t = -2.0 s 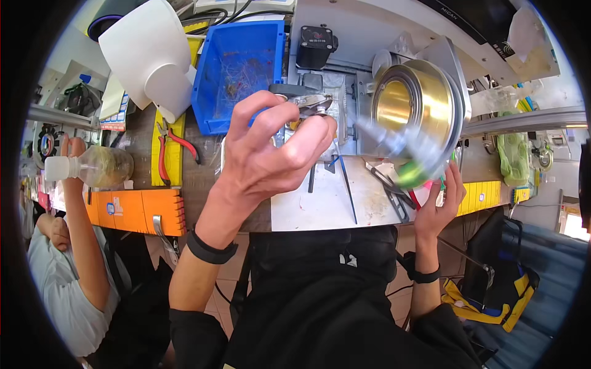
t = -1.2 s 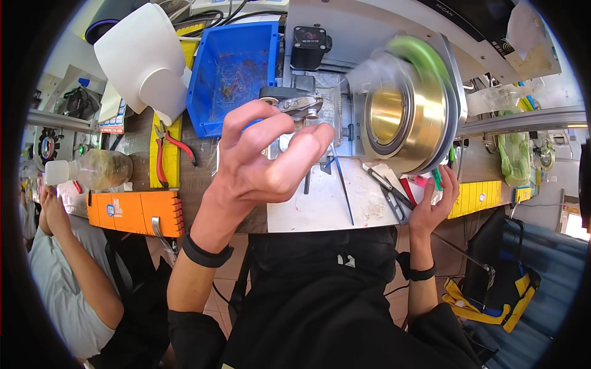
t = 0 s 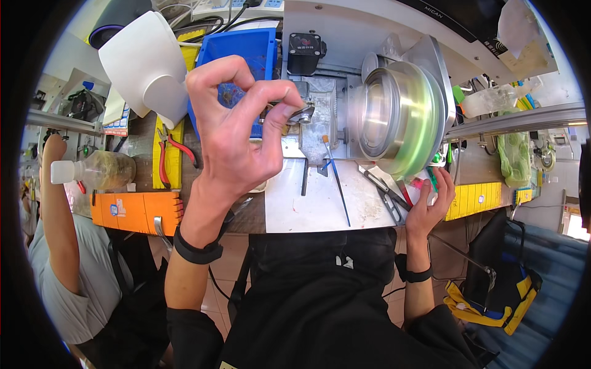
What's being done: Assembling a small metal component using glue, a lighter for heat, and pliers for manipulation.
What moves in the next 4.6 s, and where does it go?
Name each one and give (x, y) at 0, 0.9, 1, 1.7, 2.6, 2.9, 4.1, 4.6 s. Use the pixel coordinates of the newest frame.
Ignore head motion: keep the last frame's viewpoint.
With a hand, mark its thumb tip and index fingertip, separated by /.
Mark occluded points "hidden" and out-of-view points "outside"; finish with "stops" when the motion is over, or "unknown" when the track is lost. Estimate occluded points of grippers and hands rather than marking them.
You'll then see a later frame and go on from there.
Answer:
left hand: (279, 104)/(287, 102) (278, 106)/(284, 98) (277, 106)/(283, 98) (288, 121)/(300, 96) (273, 136)/(303, 101) (270, 138)/(301, 101) stops

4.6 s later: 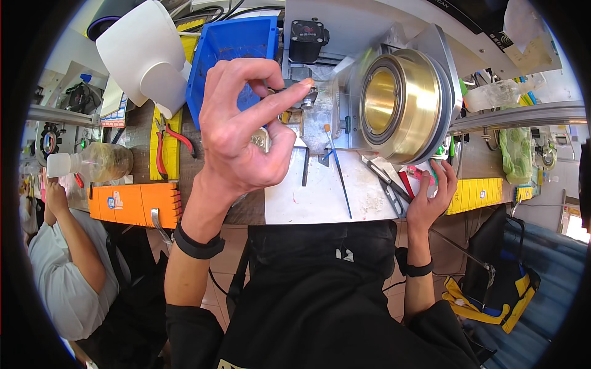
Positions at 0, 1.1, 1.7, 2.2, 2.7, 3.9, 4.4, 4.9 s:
grey metal thread snips: (392, 196) (392, 196) (392, 196) (392, 196) (392, 196) (393, 191) (348, 186) (345, 135)
tiny metal component with thread: hidden hidden (311, 93) (311, 93) (305, 94) (313, 92) (312, 91) (321, 84)
left hand: (267, 127)/(303, 85) (268, 128)/(306, 86) (271, 128)/(305, 86) (290, 102)/(289, 87) (295, 90)/(289, 82) (291, 88)/(294, 91) (296, 88)/(292, 88) (304, 76)/(299, 76)
right hand: (429, 173)/(434, 162) (428, 174)/(432, 162) (427, 175)/(432, 164) (389, 190)/(396, 177) (387, 190)/(391, 181) (390, 189)/(398, 179) (344, 194)/(347, 165) (335, 127)/(341, 99)

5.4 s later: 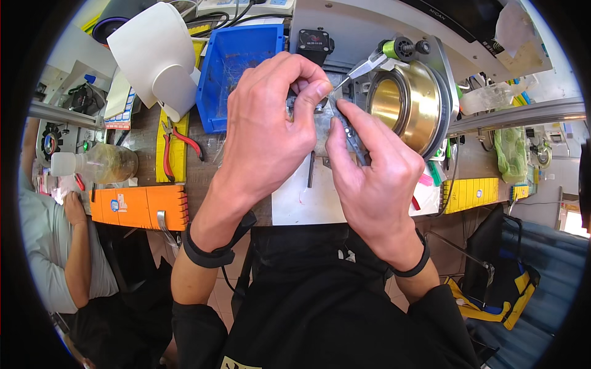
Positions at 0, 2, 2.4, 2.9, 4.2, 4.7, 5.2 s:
grey metal thread snips: (350, 134) (388, 188) stops
tiny metal component with thread: hidden (325, 99) (330, 97) (329, 95) (334, 89) (330, 126) (319, 146)
right hand: (338, 128)/(344, 104) (340, 119)/(322, 106) (343, 98)/(331, 96) (344, 95)/(335, 96) (426, 62)/(438, 43) (411, 68)/(410, 34) (487, 128)/(500, 108)

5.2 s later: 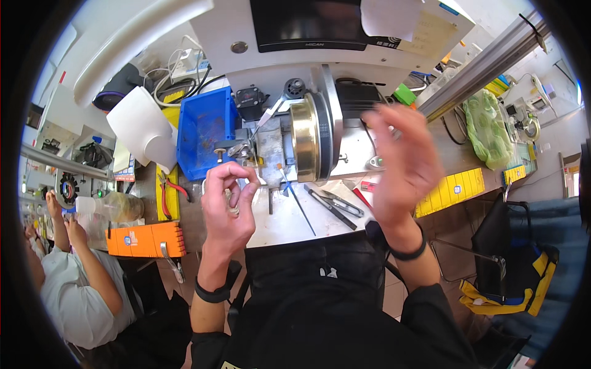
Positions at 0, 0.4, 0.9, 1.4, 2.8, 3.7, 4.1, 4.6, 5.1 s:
white glue bottle with blue nozzle: hidden hidden hidden (514, 153) (301, 193) (299, 193) (302, 193) (296, 191) (305, 194)
left hand: (252, 185)/(243, 173) (248, 185)/(236, 176) (245, 186)/(232, 177) (245, 184)/(230, 175) (258, 187)/(238, 179) stops
right hand: (384, 127)/(387, 102) (516, 112)/(521, 104) (459, 55)/(461, 59) (529, 145)/(520, 138) (360, 199)/(327, 177) (353, 198)/(328, 176) (360, 197)/(327, 178) (347, 194)/(327, 176) (365, 195)/(332, 177)

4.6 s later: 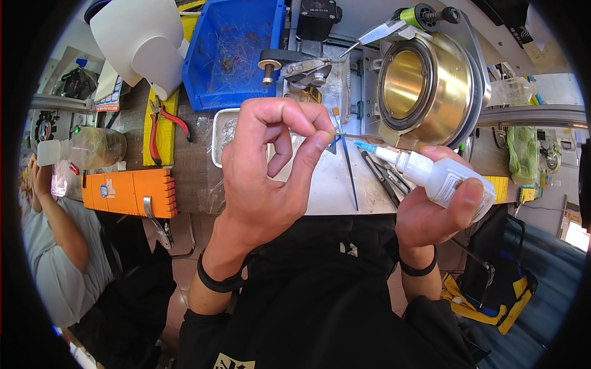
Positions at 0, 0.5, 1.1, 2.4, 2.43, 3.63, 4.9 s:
white glue bottle with blue nozzle: (438, 175) (445, 182) (346, 202) (330, 198) stops
pink-red lighter: (430, 169) (430, 169) (430, 169) (401, 220) (392, 222) (378, 219) (404, 210)
left hand: (319, 137)/(300, 123) (320, 135)/(302, 123) (318, 136)/(303, 126) (316, 134)/(288, 120) stops
right hand: (472, 192)/(424, 148) (486, 198)/(430, 153) (341, 214)/(348, 193) (414, 205)/(389, 197) (403, 205)/(381, 202) (394, 195)/(372, 229) (428, 191)/(396, 209)

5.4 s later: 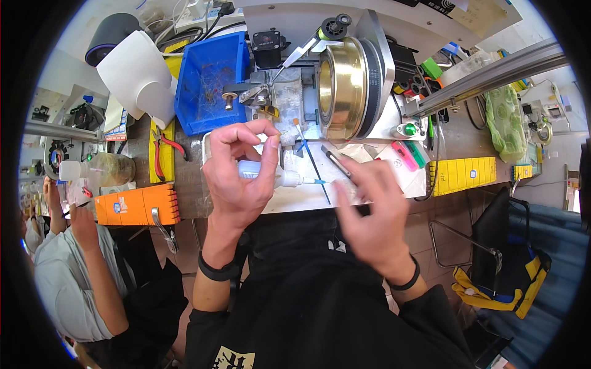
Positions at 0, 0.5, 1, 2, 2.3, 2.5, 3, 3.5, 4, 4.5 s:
white glue bottle with blue nozzle: (259, 173) (278, 172) (382, 171) (359, 155) stops
right hand: (342, 188)/(346, 160) (302, 186)/(298, 163) (379, 180)/(366, 154) (368, 156)/(360, 136) (367, 154)/(357, 136) (369, 154)/(356, 135) (369, 155)/(357, 134) (370, 158)/(357, 138) (369, 155)/(361, 139) (368, 157)/(358, 135)

